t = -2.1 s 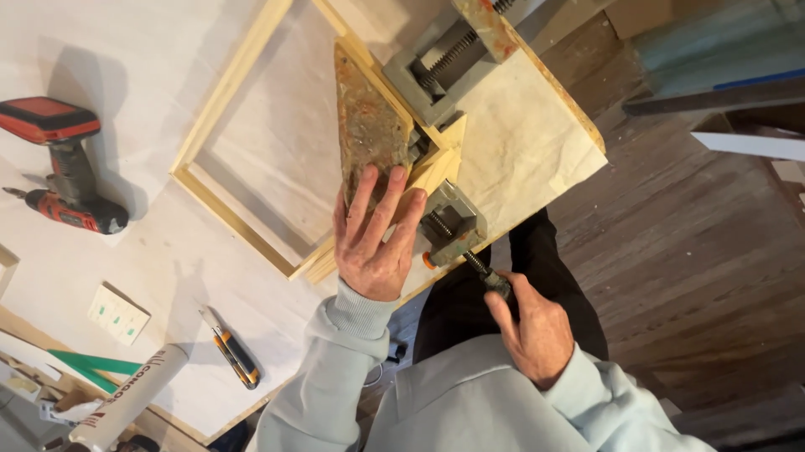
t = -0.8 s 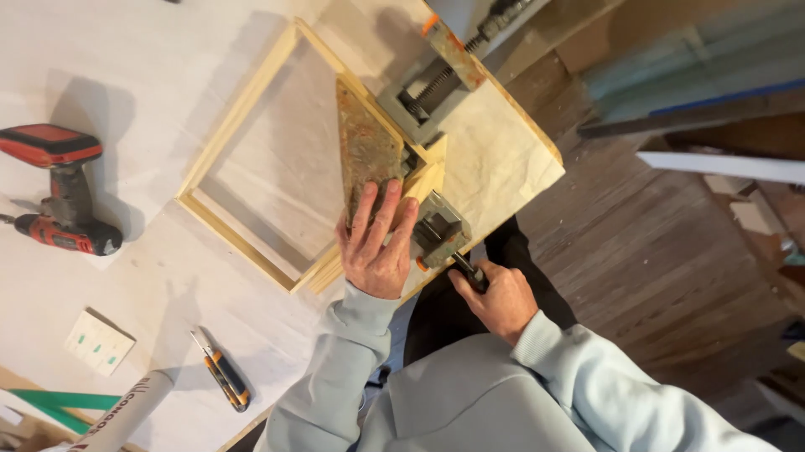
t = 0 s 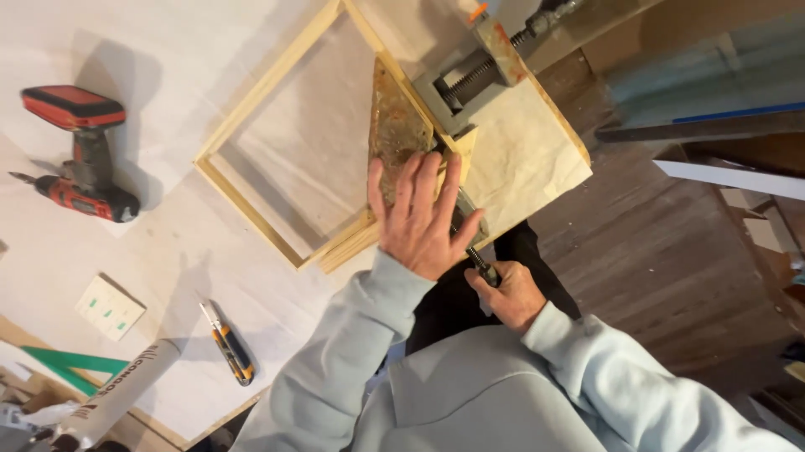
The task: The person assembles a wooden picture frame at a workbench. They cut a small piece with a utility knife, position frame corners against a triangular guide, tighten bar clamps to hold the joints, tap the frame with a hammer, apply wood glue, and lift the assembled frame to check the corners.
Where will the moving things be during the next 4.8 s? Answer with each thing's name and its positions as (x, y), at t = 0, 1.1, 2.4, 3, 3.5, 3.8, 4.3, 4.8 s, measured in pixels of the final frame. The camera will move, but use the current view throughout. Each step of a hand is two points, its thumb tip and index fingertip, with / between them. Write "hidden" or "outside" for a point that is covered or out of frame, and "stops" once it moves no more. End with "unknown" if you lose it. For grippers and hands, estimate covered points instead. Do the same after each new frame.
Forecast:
dark strip of V-nails: hidden hidden (345, 299) (345, 299) (345, 299) (345, 299) (343, 316) (344, 401)
black clamp screw handle: (487, 271) (497, 269) (486, 271) (501, 279) (496, 264) (433, 332) stops
black clamp screw handle: (548, 16) (548, 16) (548, 16) (529, 55) (501, 93) (425, 152) stops
left hand: (487, 206)/(458, 157) (497, 174)/(492, 112) (466, 199)/(384, 149) (533, 244)/(529, 269) (524, 238)/(523, 244) (383, 309)/(357, 301) (362, 316)/(351, 312) (374, 387)/(373, 363)
right hand: (471, 277)/(491, 299) (471, 267)/(484, 281) (483, 270)/(495, 284) (577, 12)/outside (582, 2)/outside outside (373, 344)/(347, 334) (352, 409)/(341, 407)

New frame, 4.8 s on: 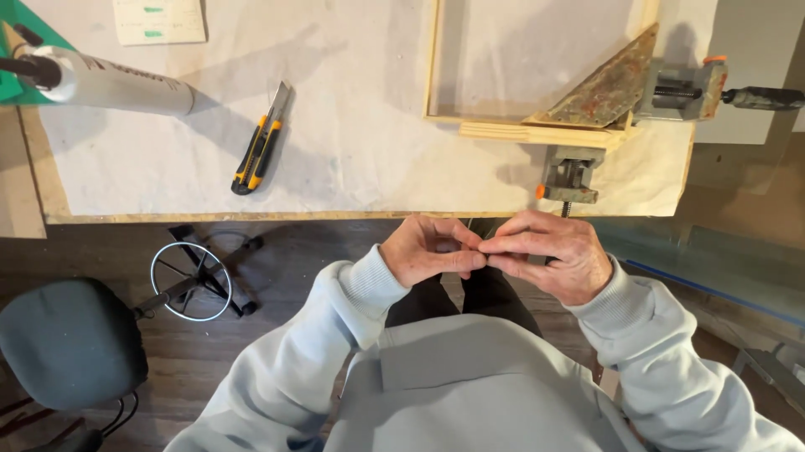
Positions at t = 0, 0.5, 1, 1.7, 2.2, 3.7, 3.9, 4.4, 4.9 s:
dark strip of V-nails: (478, 250) (502, 258) (475, 219) (401, 171) (410, 171) stops
single small metal V-nail: hidden hidden (555, 231) (551, 232) (535, 252) (538, 289) (536, 290) (552, 296) (546, 293)
left hand: (484, 263)/(483, 247) (500, 266)/(499, 259) (472, 225)/(473, 214) (414, 180)/(414, 162) (527, 256)/(540, 249) (502, 298)/(484, 310) (517, 306)/(516, 294) (541, 311)/(542, 301) (504, 301)/(511, 303)
right hand: (488, 259)/(485, 249) (507, 266)/(513, 257) (556, 239)/(554, 236) (560, 238)/(557, 232) (542, 256)/(539, 271) (546, 291)/(544, 297) (547, 293)/(546, 294) (550, 310)/(562, 305) (552, 304)/(550, 294)

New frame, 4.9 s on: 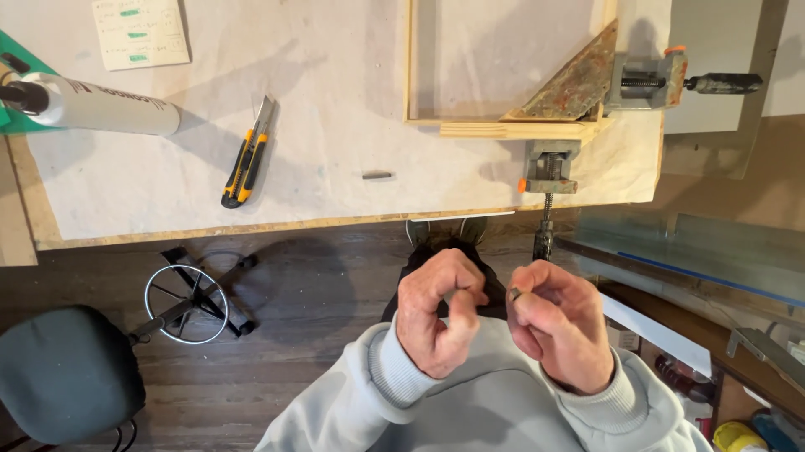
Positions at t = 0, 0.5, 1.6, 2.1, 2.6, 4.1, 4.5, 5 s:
single small metal V-nail: (514, 294) (514, 294) (505, 301) (509, 302) (507, 308) (510, 327) (512, 337) (511, 311)
left hand: (470, 303)/(475, 305) (496, 303)/(502, 285) (495, 316)/(498, 297) (497, 313)/(497, 302) (493, 319)/(495, 309) (493, 338)/(494, 326) (508, 328)/(503, 324) (498, 321)/(498, 314)
right hand: (521, 304)/(518, 294) (522, 298)/(508, 297) (508, 308)/(512, 298) (525, 306)/(522, 313) (521, 321)/(520, 309) (524, 340)/(519, 327) (521, 337)/(523, 329) (525, 334)/(535, 314)

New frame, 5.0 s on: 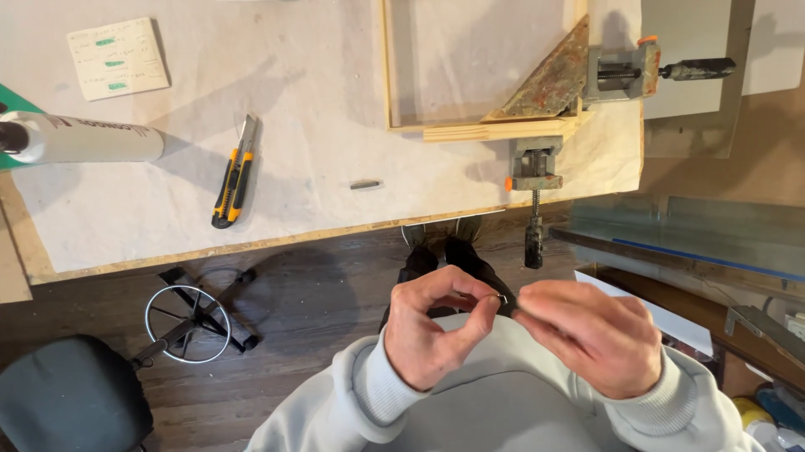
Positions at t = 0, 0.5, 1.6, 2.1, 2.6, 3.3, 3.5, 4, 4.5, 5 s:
wooden-handled hammer: hidden outside hidden hidden hidden (679, 189) (658, 196) (639, 186) (638, 186) (707, 191)
single small metal V-nail: (503, 300) (579, 236) (567, 135) hidden hidden hidden hidden hidden hidden hidden
left hand: (492, 311)/(491, 305) (572, 241)/(571, 232) (564, 145)/(562, 136) (569, 148)/(565, 139) (567, 145)/(564, 140) (568, 143)/(568, 139) (568, 145)/(571, 144) (565, 147)/(564, 143) (562, 146)/(563, 144) (566, 160)/(558, 100)
right hand: (519, 322)/(526, 300) (592, 239)/(583, 235) (581, 134)/(575, 130) (589, 121)/(582, 117) (680, 27)/(686, 6) (665, 273)/(667, 249) (656, 276)/(663, 252) (645, 261)/(651, 238) (645, 262)/(652, 240) (693, 273)/(701, 252)

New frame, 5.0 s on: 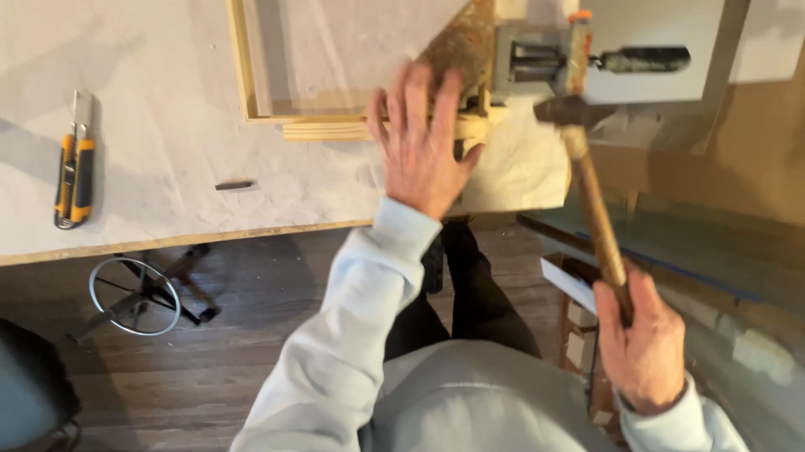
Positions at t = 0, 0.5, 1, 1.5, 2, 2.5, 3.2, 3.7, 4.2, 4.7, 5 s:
wooden-handled hammer: (594, 201) (659, 240) (545, 191) (515, 172) (576, 174) (515, 168) (532, 164) outside outside stops
black clamp screw handle: (433, 266) (433, 266) (433, 266) (433, 266) (433, 266) (433, 266) (433, 266) (430, 261) (427, 257) (432, 243) (441, 250)
black clamp screw handle: (645, 59) (645, 59) (645, 59) (645, 59) (645, 59) (645, 59) (645, 59) (645, 59) (645, 59) (616, 67) (621, 63)
left hand: (482, 144)/(455, 69) (482, 128)/(467, 30) (462, 126)/(451, 27) (464, 129)/(451, 30) (455, 124)/(447, 34) (459, 132)/(450, 31) (464, 129)/(452, 28) (467, 172)/(438, 116) (447, 256)/(436, 251) (452, 236)/(441, 261) (463, 251)/(448, 265)
right hand: (602, 291)/(615, 267) (614, 304)/(622, 281) (557, 268)/(566, 251) (545, 249)/(554, 235) (574, 270)/(568, 253) (553, 245)/(564, 233) (558, 248)/(560, 236) outside outside (615, 89)/(626, 96) (630, 66)/(624, 53)

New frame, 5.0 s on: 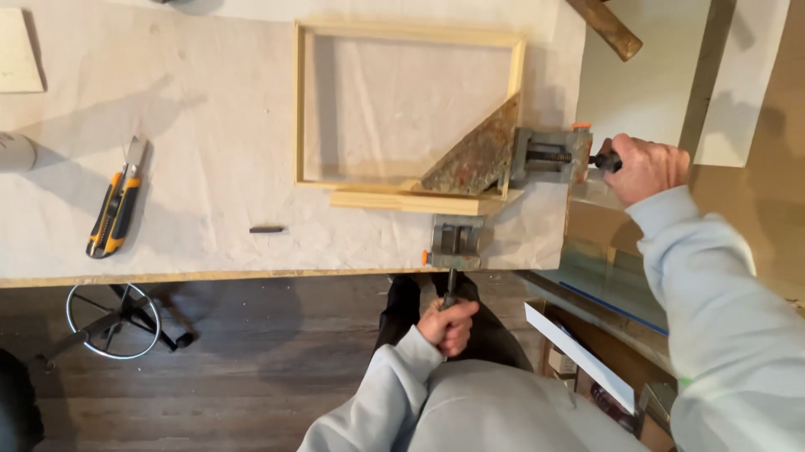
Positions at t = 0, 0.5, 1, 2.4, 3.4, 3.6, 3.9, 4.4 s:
rusty triangular plate: (481, 156) (481, 156) (481, 156) (481, 156) (484, 140) (472, 121) (414, 99) (415, 110)
black clamp screw handle: (449, 305) (443, 313) (441, 323) (440, 322) (446, 316) stops
black clamp screw handle: (613, 161) (635, 159) (634, 161) (632, 157) (607, 155) stops
left hand: (469, 307)/(455, 320) (461, 315)/(436, 312) (430, 306)/(456, 324) (462, 331)/(435, 319) (477, 178)/(461, 119) (480, 151)/(448, 93) (419, 141)/(392, 80) (426, 180)/(407, 166)
right hand: (619, 159)/(614, 149) (644, 140)/(635, 186) (636, 184)/(645, 152) (643, 132)/(631, 174) (612, 116)/(618, 98) (570, 107)/(574, 89) (523, 89)/(535, 78) (510, 73)/(522, 67)

